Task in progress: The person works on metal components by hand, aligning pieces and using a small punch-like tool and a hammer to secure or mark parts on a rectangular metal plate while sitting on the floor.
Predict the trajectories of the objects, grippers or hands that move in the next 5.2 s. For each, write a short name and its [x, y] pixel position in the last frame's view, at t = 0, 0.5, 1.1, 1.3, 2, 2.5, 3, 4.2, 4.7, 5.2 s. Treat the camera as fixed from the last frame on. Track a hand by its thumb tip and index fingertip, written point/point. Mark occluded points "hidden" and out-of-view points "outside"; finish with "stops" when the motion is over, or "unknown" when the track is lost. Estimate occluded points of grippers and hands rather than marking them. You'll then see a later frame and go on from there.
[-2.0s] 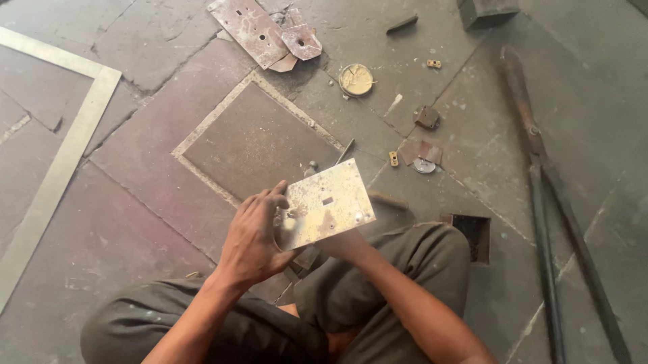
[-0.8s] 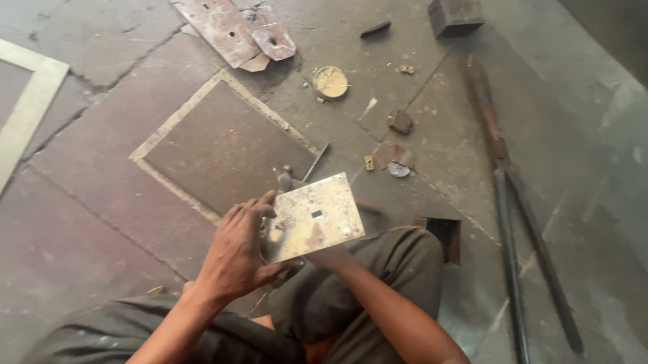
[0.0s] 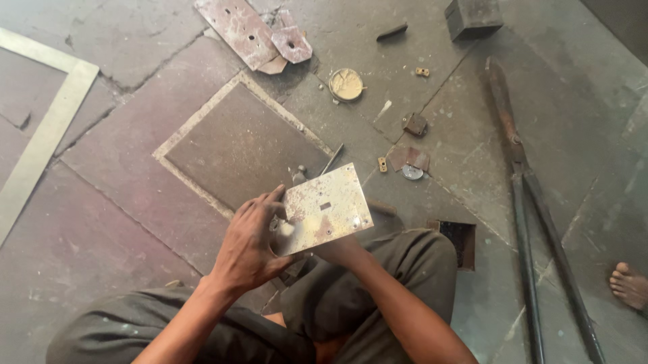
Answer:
rectangular metal plate with holes: [313, 212] [284, 238] [284, 177] [280, 182] [201, 152] [190, 153] [194, 156] [218, 156] [229, 157] [229, 161]
small T-handle tap wrench: hidden hidden [290, 209] [288, 216] [282, 200] [238, 219] [246, 213] [240, 214] [239, 223] [253, 211]
left hand: [311, 256]/[284, 205] [289, 245]/[269, 209] [279, 217]/[252, 187] [278, 227]/[251, 196] [212, 173]/[208, 176] [190, 176]/[210, 182] [193, 182]/[210, 180] [195, 179]/[202, 167] [212, 181]/[216, 171] [215, 185]/[215, 187]
right hand: [299, 234]/[299, 211] [313, 212]/[310, 197] [283, 213]/[279, 199] [278, 218]/[274, 209] [271, 210]/[275, 169] [247, 232]/[228, 210] [253, 226]/[240, 206] [228, 217]/[232, 193] [242, 272]/[238, 216] [253, 207]/[244, 190]

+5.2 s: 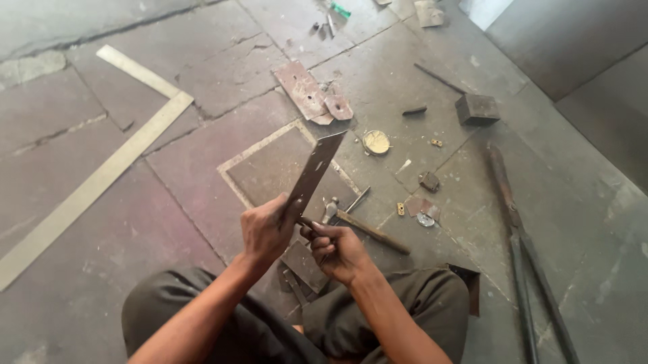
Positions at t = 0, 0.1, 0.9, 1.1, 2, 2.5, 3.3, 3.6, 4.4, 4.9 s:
rectangular metal plate with holes: [311, 182] [304, 176] [275, 171] [283, 169] [285, 174] [301, 175] [285, 182] [291, 191] [290, 185] [274, 182]
small T-handle tap wrench: [310, 232] [318, 231] [296, 218] [287, 221] [301, 225] [309, 228] [308, 226] [298, 239] [303, 235] [298, 227]
left hand: [299, 198]/[295, 202] [294, 197]/[293, 191] [266, 179]/[269, 185] [273, 186]/[275, 187] [277, 189]/[274, 188] [282, 191]/[278, 189] [278, 192]/[276, 191] [279, 186]/[273, 191] [275, 192]/[269, 192] [266, 189]/[264, 198]
right hand: [313, 226]/[304, 214] [320, 217]/[309, 207] [316, 236]/[307, 203] [293, 242]/[287, 211] [305, 229]/[305, 204] [299, 229]/[295, 209] [318, 212]/[307, 201] [303, 246]/[291, 226] [316, 213]/[297, 222] [304, 224]/[304, 212]

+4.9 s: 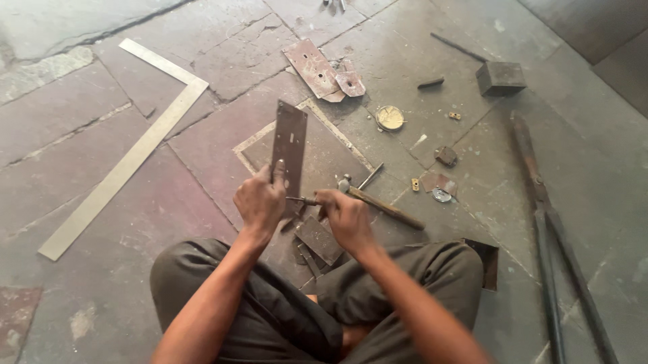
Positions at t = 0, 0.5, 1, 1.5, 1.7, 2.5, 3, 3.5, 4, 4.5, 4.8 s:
rectangular metal plate with holes: [289, 159] [286, 168] [282, 171] [272, 162] [282, 158] [286, 163] [288, 168] [293, 171] [298, 169] [297, 183] [299, 175]
small T-handle tap wrench: [313, 202] [302, 207] [299, 209] [302, 200] [302, 206] [307, 211] [308, 219] [313, 219] [317, 218] [318, 223] [316, 226]
left hand: [281, 165]/[280, 175] [277, 163]/[273, 169] [271, 165]/[267, 167] [262, 157]/[261, 166] [273, 165]/[268, 168] [282, 169]/[275, 178] [284, 174]/[277, 191] [284, 174]/[278, 186] [285, 178]/[280, 172] [285, 178]/[284, 187] [293, 180]/[289, 191]
right hand: [318, 199]/[319, 188] [303, 227]/[303, 199] [307, 233]/[303, 198] [301, 231]/[307, 187] [298, 221]/[310, 206] [321, 199]/[308, 200] [316, 205]/[310, 219] [321, 212]/[315, 215] [309, 223]/[326, 226] [320, 231]/[337, 204] [324, 221]/[317, 241]

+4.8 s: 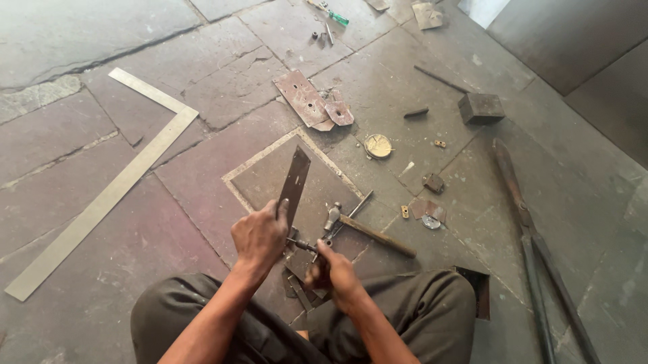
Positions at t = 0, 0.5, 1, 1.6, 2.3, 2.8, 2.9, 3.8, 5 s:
rectangular metal plate with holes: [293, 197] [285, 205] [285, 250] [335, 215] [319, 234] [313, 238] [313, 241] [317, 240] [310, 242]
small T-handle tap wrench: [310, 248] [308, 246] [307, 262] [336, 226] [340, 233] hidden hidden hidden hidden
left hand: [287, 202]/[283, 213] [278, 198]/[274, 208] [289, 198]/[284, 179] [309, 217]/[319, 209] [334, 252]/[323, 203] [330, 266]/[334, 226] [329, 267]/[335, 227] [333, 265]/[336, 227] [330, 261]/[330, 224]
right hand: [318, 243]/[311, 263] [306, 269]/[320, 232] [308, 259]/[299, 264] [339, 233]/[338, 228] [345, 234]/[342, 222] [337, 252]/[343, 225] [336, 251]/[334, 238] [342, 245]/[343, 229] [337, 250]/[334, 244]

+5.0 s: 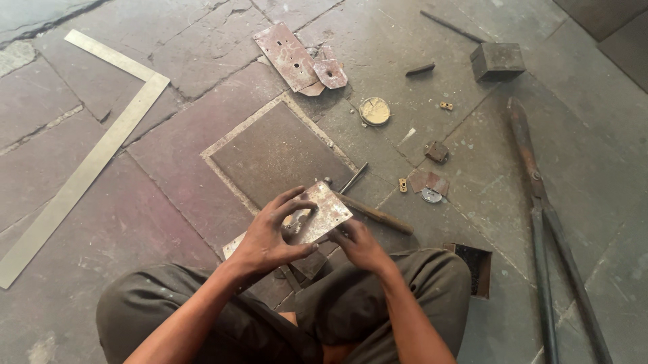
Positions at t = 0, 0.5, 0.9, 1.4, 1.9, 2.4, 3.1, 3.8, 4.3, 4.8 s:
rectangular metal plate with holes: [295, 224] [297, 225] [296, 225] [297, 221] [265, 215] [297, 202] [279, 220] [262, 200] [257, 213] [253, 205]
small T-handle tap wrench: hidden hidden hidden hidden [357, 212] [353, 194] [278, 206] [279, 200] [256, 188] [230, 190]
left hand: [312, 250]/[314, 207] [314, 251]/[314, 208] [314, 251]/[314, 207] [316, 246]/[311, 203] [259, 180]/[257, 172] [271, 203]/[269, 176] [276, 196]/[279, 193] [274, 201]/[261, 178] [254, 190]/[255, 179] [246, 178]/[241, 167]
right hand: [326, 231]/[324, 223] [321, 235]/[331, 212] [322, 237]/[333, 211] [323, 226]/[339, 200] [360, 199]/[344, 199] [340, 192]/[343, 188] [281, 217]/[276, 198] [276, 216]/[275, 189] [270, 211]/[261, 184] [257, 217]/[244, 186]

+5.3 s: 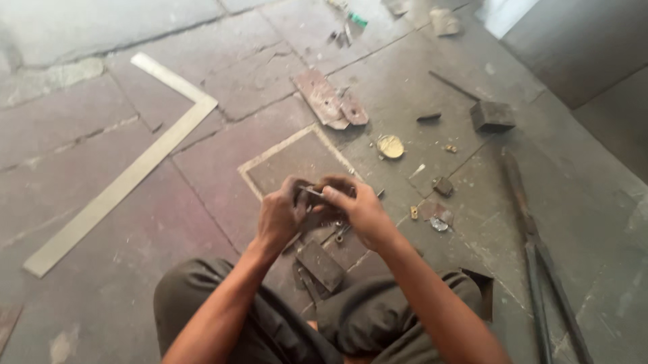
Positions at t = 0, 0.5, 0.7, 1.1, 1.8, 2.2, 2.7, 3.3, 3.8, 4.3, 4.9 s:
rectangular metal plate with holes: [308, 210] [313, 206] [314, 203] [319, 211] [335, 185] [329, 211] [331, 208] [328, 193] [326, 180] [329, 186] [326, 194]
small T-handle tap wrench: [318, 194] [324, 196] [328, 191] [327, 199] [349, 198] [341, 192] [357, 192] [351, 187] [345, 190] stops
left hand: [310, 186]/[307, 179] [311, 191]/[309, 181] [313, 187]/[309, 177] [318, 194]/[315, 188] [330, 184]/[327, 178] [329, 190]/[326, 183] [320, 184]/[317, 176] [319, 177]/[316, 170] [322, 176]/[319, 169] [325, 181]/[326, 171] [317, 178]/[316, 168]
right hand: [326, 200]/[322, 182] [323, 206]/[318, 194] [336, 191]/[332, 177] [326, 206]/[322, 194] [344, 199]/[335, 195] [341, 217]/[340, 197] [367, 188]/[367, 173] [361, 174]/[353, 173] [343, 176]/[331, 184] [337, 186]/[335, 183] [358, 189]/[357, 180]

